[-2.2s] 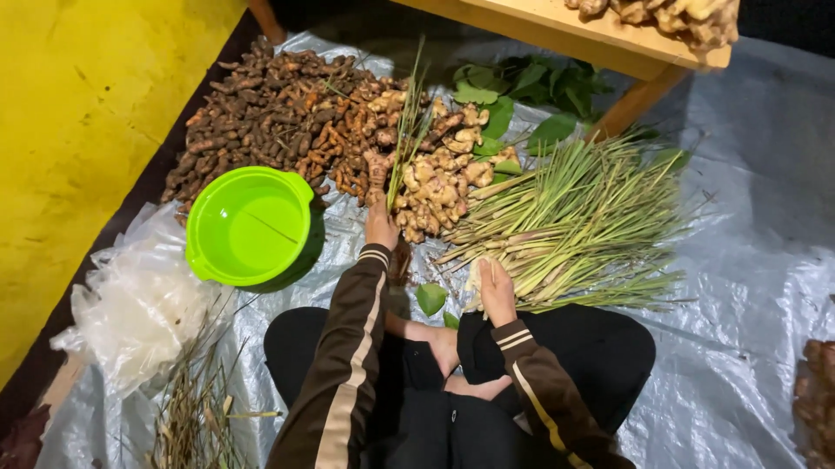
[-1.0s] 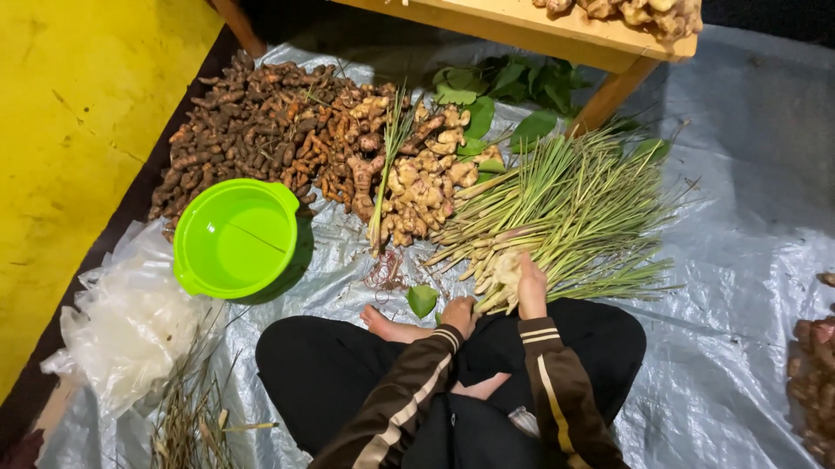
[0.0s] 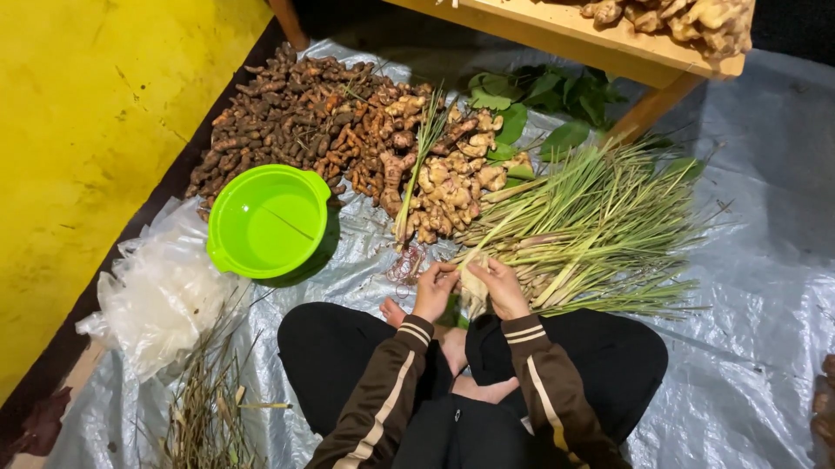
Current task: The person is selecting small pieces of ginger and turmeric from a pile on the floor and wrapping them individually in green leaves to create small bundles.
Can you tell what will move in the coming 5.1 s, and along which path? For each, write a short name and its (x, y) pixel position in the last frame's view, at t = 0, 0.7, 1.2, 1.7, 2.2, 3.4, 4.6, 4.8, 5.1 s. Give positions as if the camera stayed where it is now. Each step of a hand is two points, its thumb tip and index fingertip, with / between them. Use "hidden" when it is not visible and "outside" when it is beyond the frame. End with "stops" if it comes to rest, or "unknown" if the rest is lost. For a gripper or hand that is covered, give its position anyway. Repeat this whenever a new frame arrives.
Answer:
crumpled cream cloth: (474, 285) (516, 234) (462, 270) (458, 275) (531, 252) (481, 288) (462, 271) (456, 272) (452, 271)
pale green lemongrass stalk: (500, 228) (499, 231) (473, 195) (416, 176) (418, 158) hidden hidden hidden hidden
forked yellow-green lemongrass stalk: hidden hidden hidden hidden hidden (524, 232) (494, 185) (473, 178) (443, 181)
left hand: (455, 272)/(455, 267) (451, 257)/(455, 256) (443, 245)/(454, 242) (412, 232)/(422, 233) (418, 214)/(405, 196) (463, 280)/(471, 271) (442, 249)/(462, 241) (442, 254)/(459, 247) (440, 257)/(452, 251)
right hand: (468, 265)/(473, 258) (518, 211)/(522, 213) (453, 261)/(457, 261) (453, 266)/(458, 265) (534, 236)/(539, 235) (478, 267)/(480, 267) (451, 267)/(459, 270) (450, 275)/(453, 272) (447, 280)/(452, 279)

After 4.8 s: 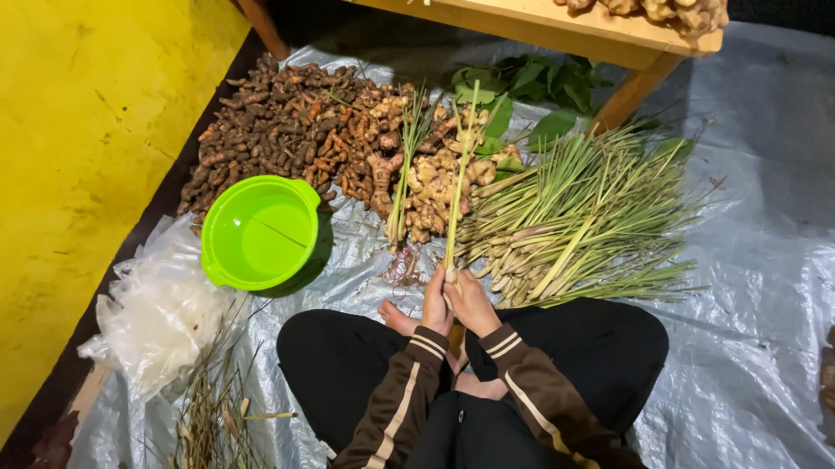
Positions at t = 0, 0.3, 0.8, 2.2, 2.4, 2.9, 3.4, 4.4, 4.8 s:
crumpled cream cloth: (450, 281) (446, 280) (441, 290) (541, 277) (526, 284) (513, 274) (458, 298) (438, 298) (450, 281)
forked yellow-green lemongrass stalk: (461, 186) (431, 190) (381, 184) hidden hidden hidden hidden hidden hidden
leafy lemongrass stalk with pinkish base: hidden hidden hidden hidden (563, 219) (558, 231) (510, 233) (494, 206) (499, 193)
left hand: (434, 264)/(451, 256) (432, 268)/(444, 261) (418, 250)/(424, 245) (517, 246)/(521, 228) (515, 246)/(521, 228) (497, 262)/(496, 256) (444, 289)/(445, 277) (430, 301)/(433, 290) (439, 298)/(437, 285)
right hand: (443, 285)/(447, 281) (441, 291)/(447, 288) (444, 285)/(449, 291) (573, 250)/(562, 256) (533, 263)/(533, 265) (522, 271)/(528, 258) (453, 288)/(452, 284) (433, 288)/(434, 288) (452, 264)/(455, 263)

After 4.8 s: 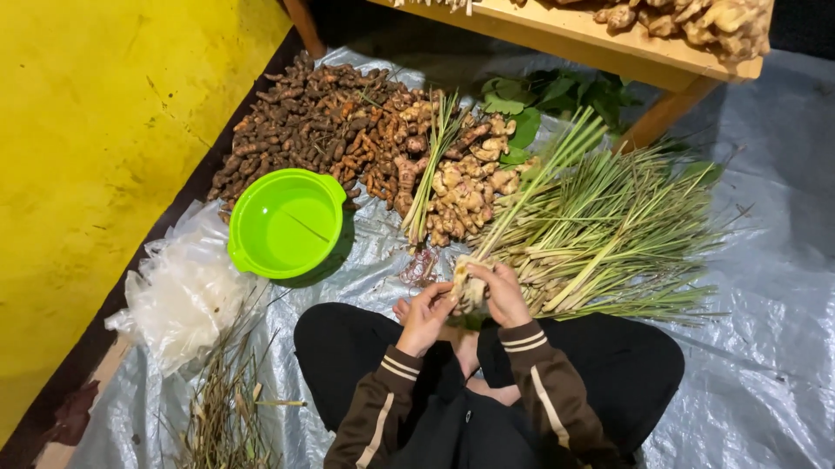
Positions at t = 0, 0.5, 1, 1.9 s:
crumpled cream cloth: (467, 283) (522, 236) (473, 254) (468, 277)
leafy lemongrass stalk with pinkish base: (522, 198) (536, 215) (524, 192) (414, 166)
left hand: (454, 299)/(453, 286) (468, 302)/(466, 291) (459, 277)/(454, 273) (449, 248)/(455, 240)
right hand: (470, 266)/(473, 265) (532, 221)/(529, 220) (484, 246)/(484, 241) (461, 282)/(466, 277)

